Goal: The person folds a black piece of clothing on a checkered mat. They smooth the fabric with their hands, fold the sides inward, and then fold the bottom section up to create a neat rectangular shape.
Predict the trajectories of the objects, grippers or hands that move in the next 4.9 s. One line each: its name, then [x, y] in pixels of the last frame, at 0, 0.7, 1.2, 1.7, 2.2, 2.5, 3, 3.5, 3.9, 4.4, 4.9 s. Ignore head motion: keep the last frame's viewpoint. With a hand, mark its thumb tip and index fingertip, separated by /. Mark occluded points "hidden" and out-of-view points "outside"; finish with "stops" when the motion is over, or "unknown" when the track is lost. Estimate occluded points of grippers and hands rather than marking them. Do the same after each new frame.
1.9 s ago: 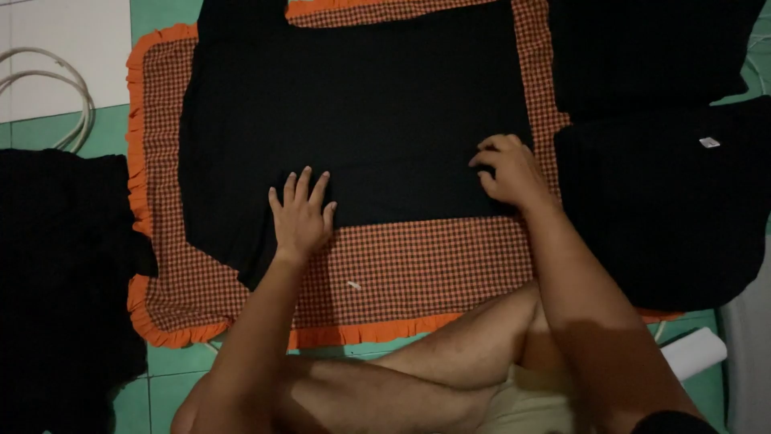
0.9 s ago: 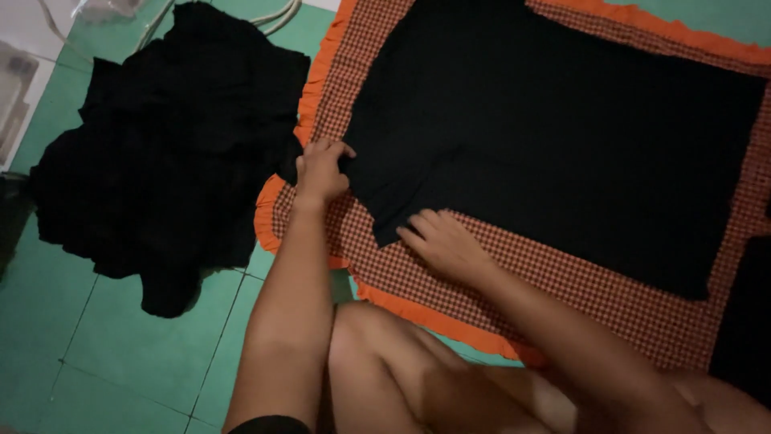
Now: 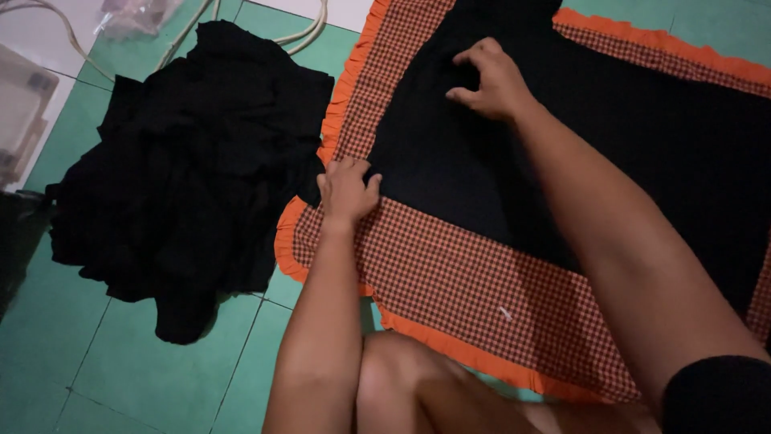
black T-shirt: [576, 151] [560, 158] [572, 164] [590, 162] [575, 156] [584, 156] [631, 166] [608, 160] [608, 160] [625, 163] [614, 157]
left hand: [377, 176]/[368, 166] [347, 180]/[343, 178] [340, 252]/[323, 210] [395, 162]/[386, 162] [517, 193]/[521, 180] [521, 194]/[517, 180] [552, 188]/[546, 181] [555, 212]/[565, 193] [596, 250]/[600, 211] [619, 261]/[626, 219] [626, 275]/[619, 213]
right hand: [450, 95]/[455, 59] [394, 209]/[393, 183] [386, 227]/[379, 187] [541, 184]/[542, 169] [733, 259]/[757, 235] [714, 262]/[725, 253] outside [727, 266]/[739, 249] [710, 301]/[733, 273] [739, 314]/[754, 254] [699, 311]/[721, 246]

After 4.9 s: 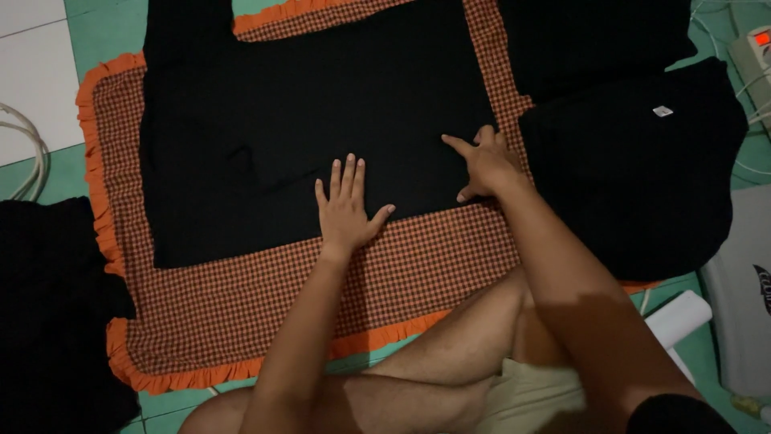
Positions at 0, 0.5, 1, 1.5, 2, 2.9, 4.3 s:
black T-shirt: [316, 127] [308, 135] [277, 141] [281, 140] [284, 144] [276, 145] [267, 151]
left hand: [395, 207]/[362, 162] [310, 204]/[295, 172] [153, 217]/[138, 199] [151, 209]/[135, 198] [158, 216]/[134, 199] [146, 213]/[133, 198] [138, 225]/[138, 223]
right hand: [460, 200]/[448, 139] [447, 189]/[433, 142] [260, 196]/[246, 172] [190, 141]/[173, 116] [214, 136]/[202, 112] [175, 132]/[153, 128] [179, 123]/[138, 117]

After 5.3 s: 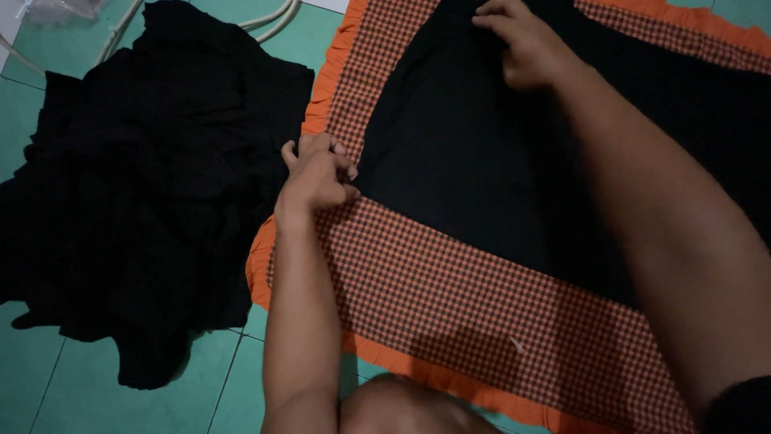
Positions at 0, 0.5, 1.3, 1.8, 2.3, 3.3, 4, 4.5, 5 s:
black T-shirt: [576, 157] [582, 156] [577, 156] [579, 156] [576, 154] [584, 153] [607, 170] [612, 165] [637, 171]
left hand: [357, 196]/[351, 186] [360, 181]/[365, 178] [357, 174]/[364, 153] [356, 172]/[357, 166] [358, 172]/[356, 164] [365, 152]/[353, 153] [412, 208]/[413, 194] [376, 179]/[380, 176] [374, 152]/[378, 144]
right hand: [508, 62]/[475, 18] [526, 52]/[487, 10] [524, 60]/[481, 9] [521, 53]/outside [519, 67]/[482, 6] [525, 87]/[524, 46] [747, 350]/[759, 317] [743, 343]/[757, 316] outside

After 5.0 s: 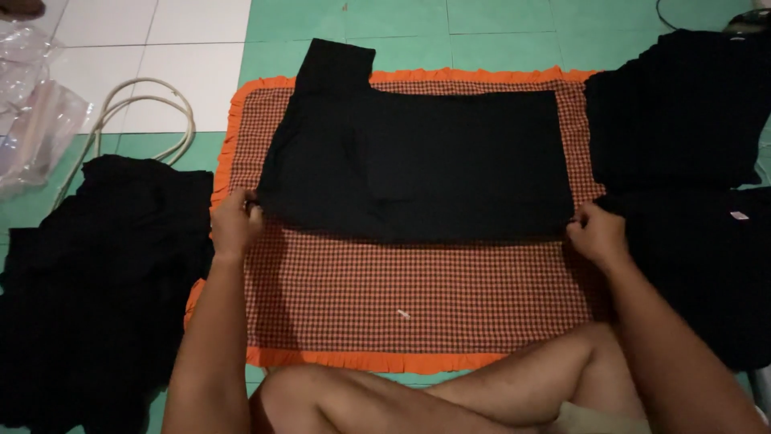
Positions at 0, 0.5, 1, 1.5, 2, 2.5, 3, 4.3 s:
black T-shirt: [416, 166] [421, 157] [415, 206] [418, 214] [414, 215] [410, 215] [423, 207] [415, 215]
left hand: [253, 206]/[254, 200] [216, 196]/[222, 184] [244, 273]/[242, 278] [254, 284]/[259, 285] [433, 180]/[436, 164] [525, 132]/[521, 118] [559, 137]/[559, 120] [350, 270]/[329, 252]
right hand: [574, 226]/[578, 223] [626, 204]/[630, 206] [587, 270]/[588, 264] [577, 294]/[589, 291] [537, 243]/[540, 224] [509, 261]/[514, 257] [508, 261]/[516, 257] [566, 209]/[572, 193]

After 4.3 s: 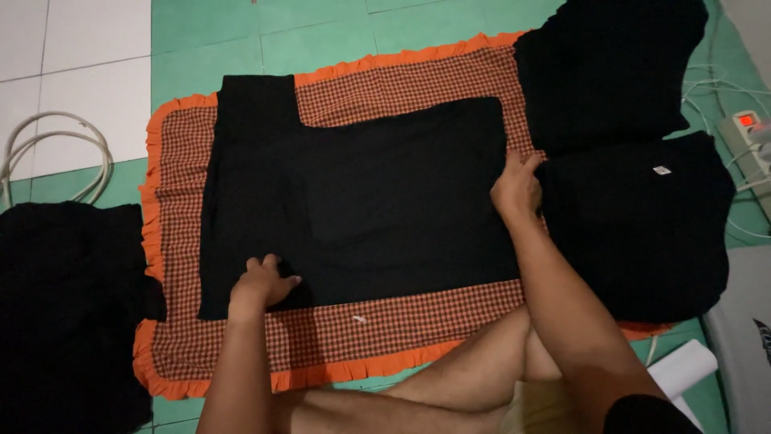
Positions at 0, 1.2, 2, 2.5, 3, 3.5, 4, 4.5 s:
left hand: [297, 279]/[276, 263] [298, 271]/[275, 263] [252, 276]/[243, 257] [223, 305]/[226, 293] [208, 289]/[202, 292] [194, 276]/[185, 278] [339, 248]/[338, 230] [338, 249]/[334, 238]
right hand: [508, 181]/[511, 163] [499, 108]/[490, 93] [465, 237]/[463, 224] [428, 257]/[431, 243] [443, 281]/[454, 268] [452, 260]/[455, 250] [505, 227]/[500, 201] [511, 221]/[512, 216]

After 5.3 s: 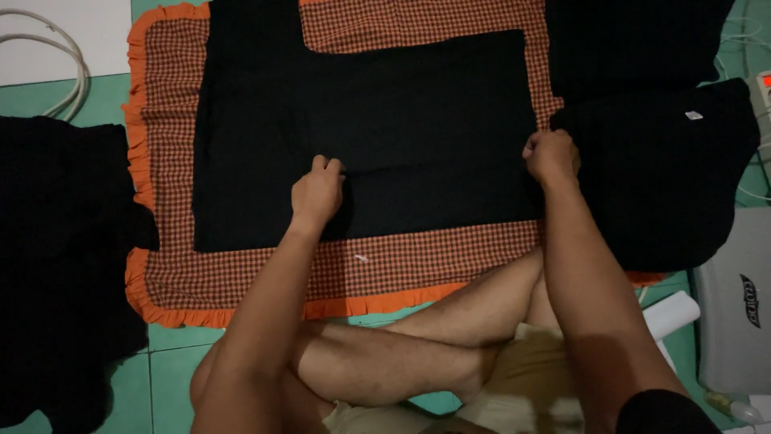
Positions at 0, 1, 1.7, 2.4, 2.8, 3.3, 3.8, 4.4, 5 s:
left hand: [342, 178]/[336, 174] [363, 188]/[360, 158] [399, 171]/[393, 164] [390, 163]/[381, 159] [390, 160]/[377, 157] [405, 170]/[396, 160] [324, 157]/[328, 152] [317, 168]/[309, 165] [242, 173]/[234, 169]
right hand: [530, 151]/[528, 156] [514, 174]/[513, 149] [490, 165]/[493, 156] [520, 152]/[512, 145] [525, 153]/[515, 141] [531, 148]/[522, 142] [497, 173]/[500, 164] [431, 204]/[425, 180] [409, 209]/[401, 189]

